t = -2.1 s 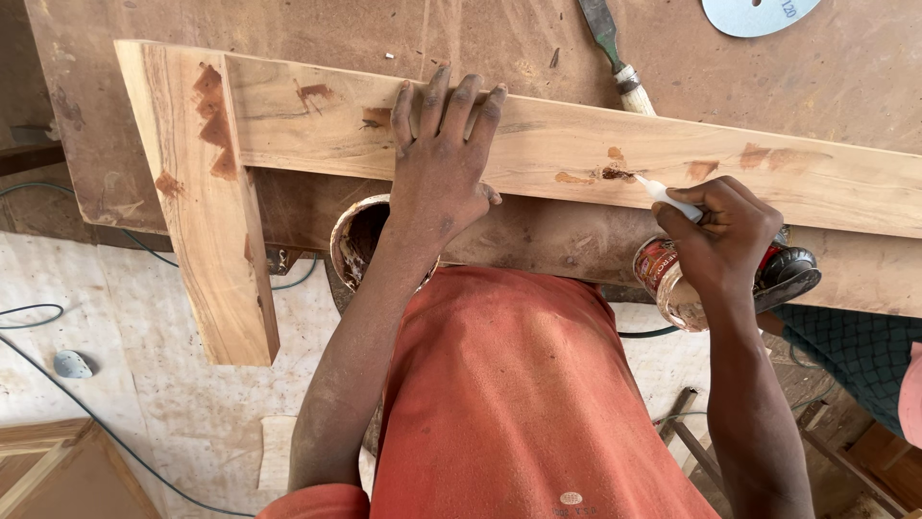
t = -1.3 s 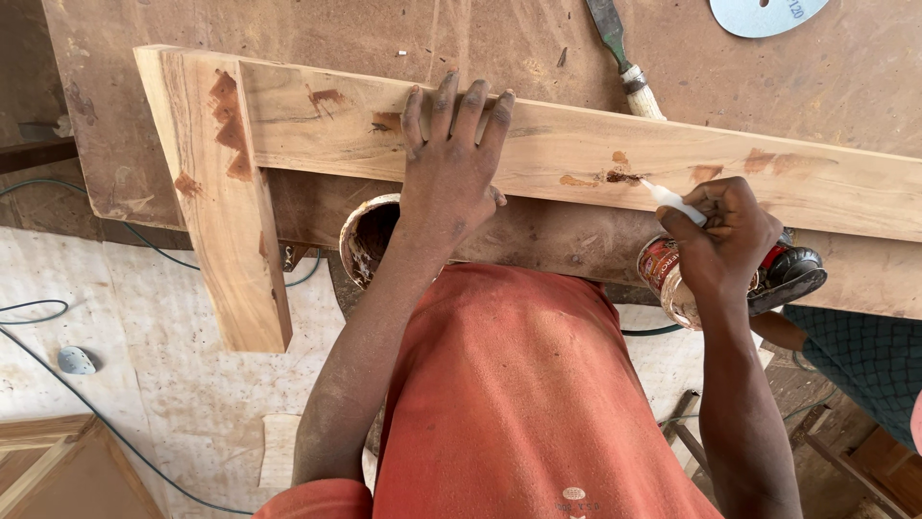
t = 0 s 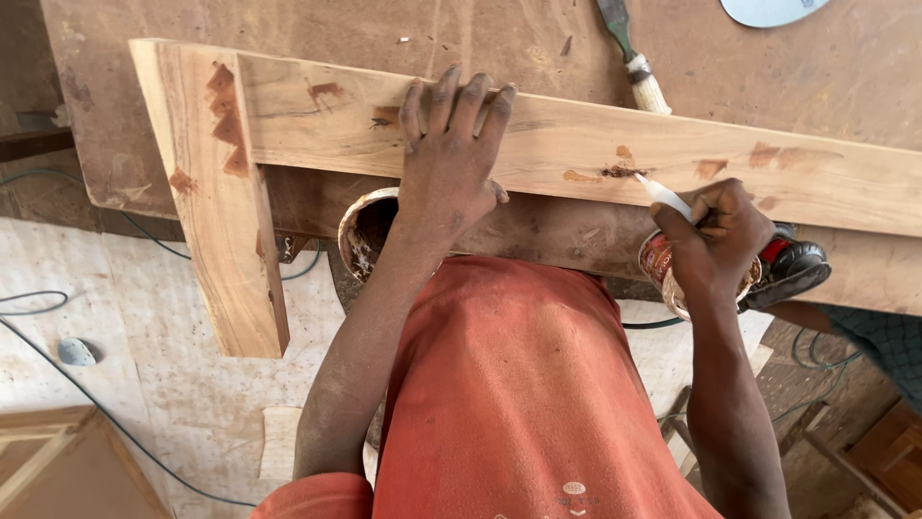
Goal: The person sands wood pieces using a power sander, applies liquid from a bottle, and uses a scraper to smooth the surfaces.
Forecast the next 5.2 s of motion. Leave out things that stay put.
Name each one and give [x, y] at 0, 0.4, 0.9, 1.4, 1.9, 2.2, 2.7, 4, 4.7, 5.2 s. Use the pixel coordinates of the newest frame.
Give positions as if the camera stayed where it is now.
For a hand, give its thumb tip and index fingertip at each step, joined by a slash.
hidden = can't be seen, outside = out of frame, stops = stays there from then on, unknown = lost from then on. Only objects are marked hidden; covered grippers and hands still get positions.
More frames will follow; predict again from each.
small white glue bottle: [664, 195] [667, 195] [717, 62] outside outside stops
chisel scraper with pale handle: [631, 55] [631, 55] [631, 55] [631, 55] [617, 40] [661, 113] [651, 194] [659, 190] [699, 56] [692, 22]
right hand: [664, 205]/[698, 224] [666, 206]/[698, 224] [719, 80]/[762, 57] outside [616, 80]/[639, 49] [678, 144]/[681, 120] [688, 211]/[659, 203] [700, 205]/[675, 202] [726, 78]/[732, 60] [756, 206]/[776, 182]

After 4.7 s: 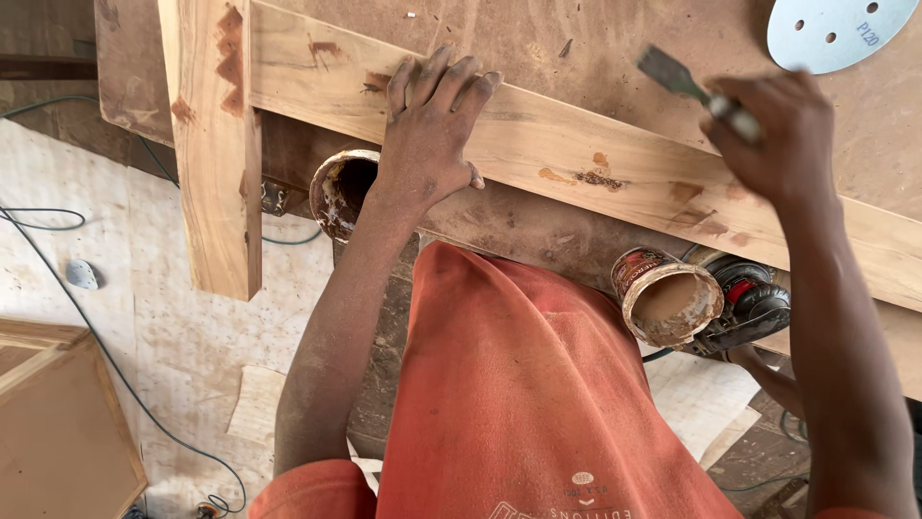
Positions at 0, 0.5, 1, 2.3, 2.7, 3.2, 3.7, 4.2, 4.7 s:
small white glue bottle: outside outside outside hidden [663, 311] outside outside outside outside
chisel scraper with pale handle: [702, 95] [724, 61] stops
can of light brown filler: [667, 297] [667, 297] [645, 347] [573, 283] [564, 274] [827, 12] outside outside outside
left hand: [481, 188]/[493, 79] [483, 185]/[494, 78] [537, 304]/[567, 247] [585, 322]/[592, 341] [567, 336]/[528, 281] [815, 121]/outside outside [689, 64]/outside [670, 139]/[641, 50]
right hand: [714, 112]/[720, 95] [722, 237]/[744, 217] [694, 384]/[707, 358] [597, 338]/[613, 321] [641, 375]/[687, 352] outside outside outside [884, 335]/outside

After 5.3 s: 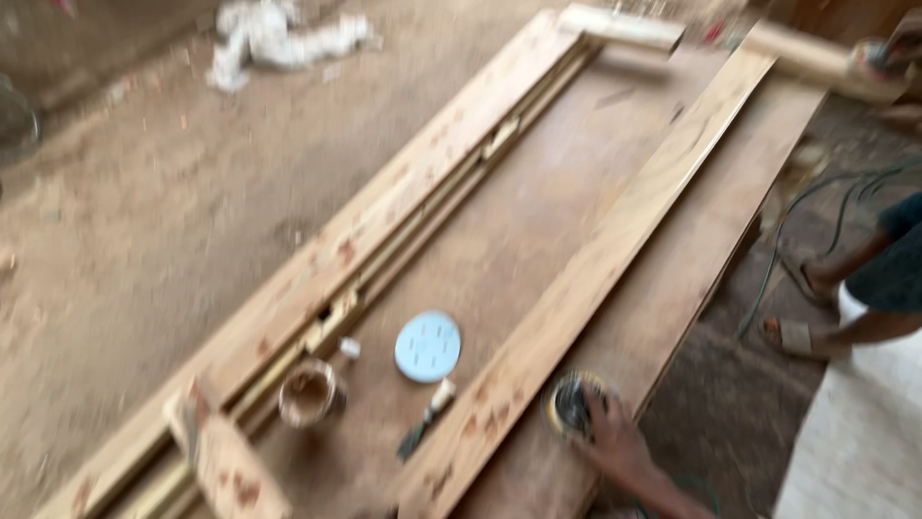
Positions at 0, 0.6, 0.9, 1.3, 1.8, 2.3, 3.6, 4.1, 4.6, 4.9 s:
black sander with yellow pad: [579, 405] [597, 417] [572, 406] [569, 406] [570, 371] [571, 491] [531, 518] [672, 311] [728, 198] [770, 114]
left hand: [400, 464]/[375, 464] [456, 449]/[435, 446] [457, 488]/[438, 480] outside outside outside outside outside outside outside
right hand: [573, 434]/[588, 370] [605, 449]/[594, 382] [576, 441]/[567, 381] [573, 439]/[577, 376] [580, 407]/[580, 345] outside/[564, 477] [546, 489]/outside outside outside/[685, 495] [626, 388]/[635, 352]

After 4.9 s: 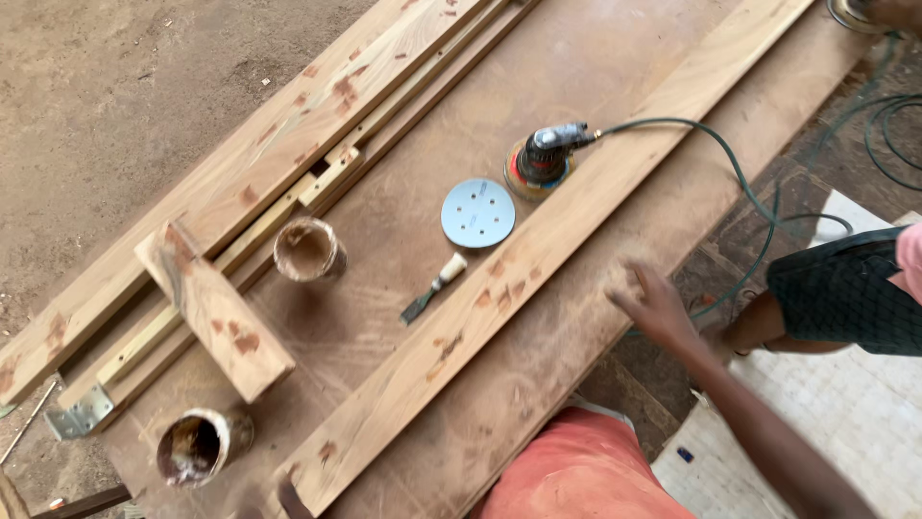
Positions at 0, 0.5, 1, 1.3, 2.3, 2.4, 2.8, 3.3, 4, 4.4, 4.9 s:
sander with red, blue and yellow pad: [542, 160] [536, 155] [509, 302] [441, 382] [436, 375] [434, 372] [433, 365] [439, 364] [429, 374] stops
left hand: [280, 433]/[219, 455] [396, 451]/[390, 462] [483, 410]/[476, 408] [492, 374]/[449, 350] [481, 363]/[462, 352] [475, 358]/[461, 352] [466, 350]/[460, 346] [466, 343]/[465, 342] [444, 351]/[440, 357] [449, 355]/[441, 355] [456, 354]/[450, 358]
right hand: [612, 296]/[629, 265] [548, 178]/[524, 132] [531, 311]/[527, 272] [493, 390]/[465, 358] [502, 405]/[484, 372] [500, 402]/[487, 376] [501, 401]/[489, 370] [509, 404]/[499, 374] [501, 411]/[496, 387] [493, 411]/[490, 387] [489, 415]/[487, 390]

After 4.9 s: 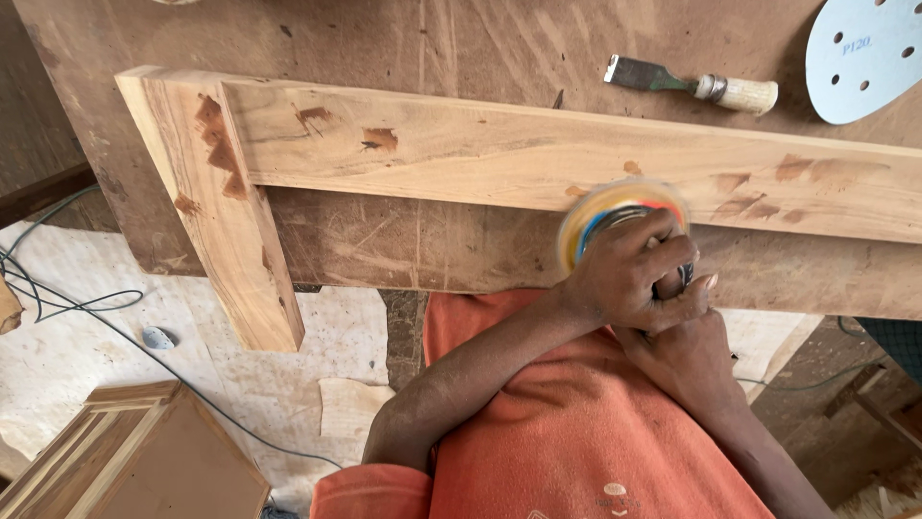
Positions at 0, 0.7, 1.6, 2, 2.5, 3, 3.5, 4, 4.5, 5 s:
sander with red, blue and yellow pad: [624, 236] [623, 239] [628, 237] [624, 240] [735, 208] [697, 188] [665, 186] [696, 203] [647, 191] [670, 184]
left hand: [707, 287]/[684, 265] [710, 290]/[689, 263] [711, 287]/[688, 263] [698, 305]/[676, 282] [848, 285]/[827, 241] [786, 237]/[771, 224] [739, 238]/[730, 232] [771, 255]/[762, 237] [721, 238]/[709, 226] [759, 258]/[750, 217]
right hand: [619, 319]/[641, 293] [614, 324]/[645, 278] [619, 319]/[641, 284] [627, 326]/[649, 293] [712, 288]/[745, 241] [694, 272]/[715, 244] [666, 272]/[688, 254] [674, 281]/[700, 254] [642, 264]/[662, 244] [667, 268]/[691, 252]

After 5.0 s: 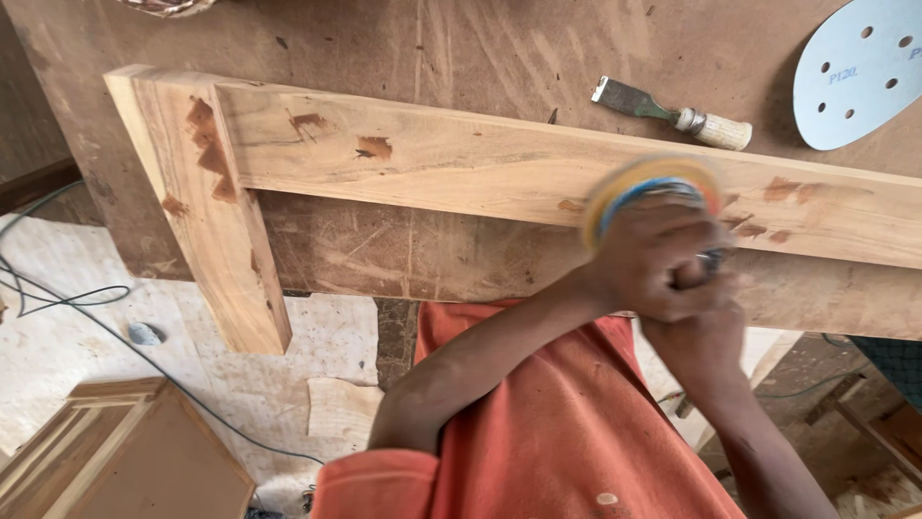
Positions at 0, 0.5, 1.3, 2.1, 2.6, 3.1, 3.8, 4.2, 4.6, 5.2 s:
sander with red, blue and yellow pad: [654, 215] [708, 226] [634, 253] [684, 216] [680, 222] [651, 223] [747, 233] [637, 210] [771, 250] [820, 215]
left hand: [736, 293]/[728, 252] [791, 297]/[784, 268] [694, 295]/[689, 287] [742, 253]/[737, 238] [729, 255]/[728, 240] [711, 264]/[711, 251] [835, 276]/[819, 272] [688, 255]/[691, 230] [889, 325]/[887, 297] outside/[907, 248]
right hand: [650, 294]/[674, 280] [679, 293]/[720, 261] [643, 323]/[656, 307] [699, 296]/[702, 273] [716, 299]/[713, 260] [709, 308]/[704, 272] [779, 302]/[802, 285] [684, 289]/[660, 260] [762, 332]/[763, 315] [827, 300]/[844, 271]

